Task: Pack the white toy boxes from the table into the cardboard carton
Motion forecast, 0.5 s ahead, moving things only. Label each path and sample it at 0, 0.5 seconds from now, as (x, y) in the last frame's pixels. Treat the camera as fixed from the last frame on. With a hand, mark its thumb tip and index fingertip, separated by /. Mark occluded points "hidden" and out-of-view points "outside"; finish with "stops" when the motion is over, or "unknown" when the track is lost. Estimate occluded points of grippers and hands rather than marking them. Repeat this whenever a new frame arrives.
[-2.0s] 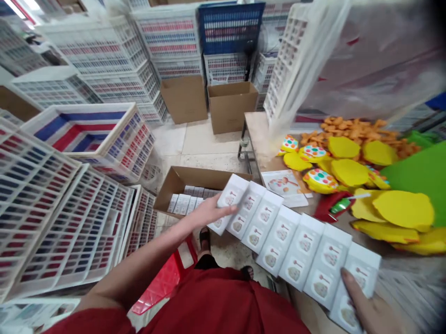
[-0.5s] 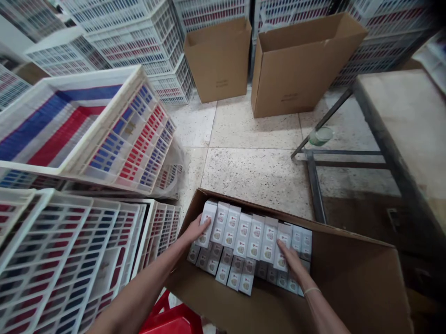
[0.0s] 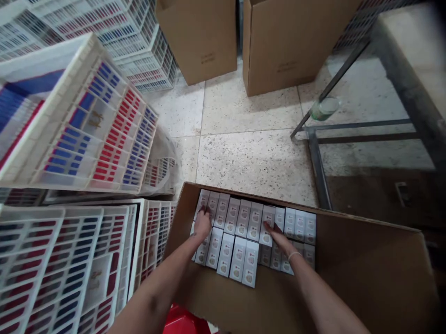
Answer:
left hand: (215, 215)/(212, 207) (253, 269)/(258, 266)

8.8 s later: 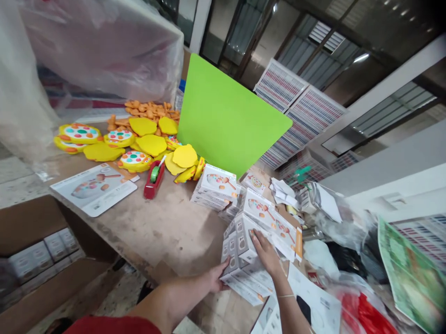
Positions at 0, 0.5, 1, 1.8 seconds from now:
bunch of four white toy boxes: (245, 252) (237, 275) (207, 258) (190, 248)
left hand: (229, 257)/(235, 262) (199, 280)/(201, 258) (183, 273)/(187, 249) (174, 253)/(172, 237)
right hand: (255, 238)/(255, 230) (260, 289)/(245, 273) (228, 276)/(221, 267) (238, 216)/(250, 204)

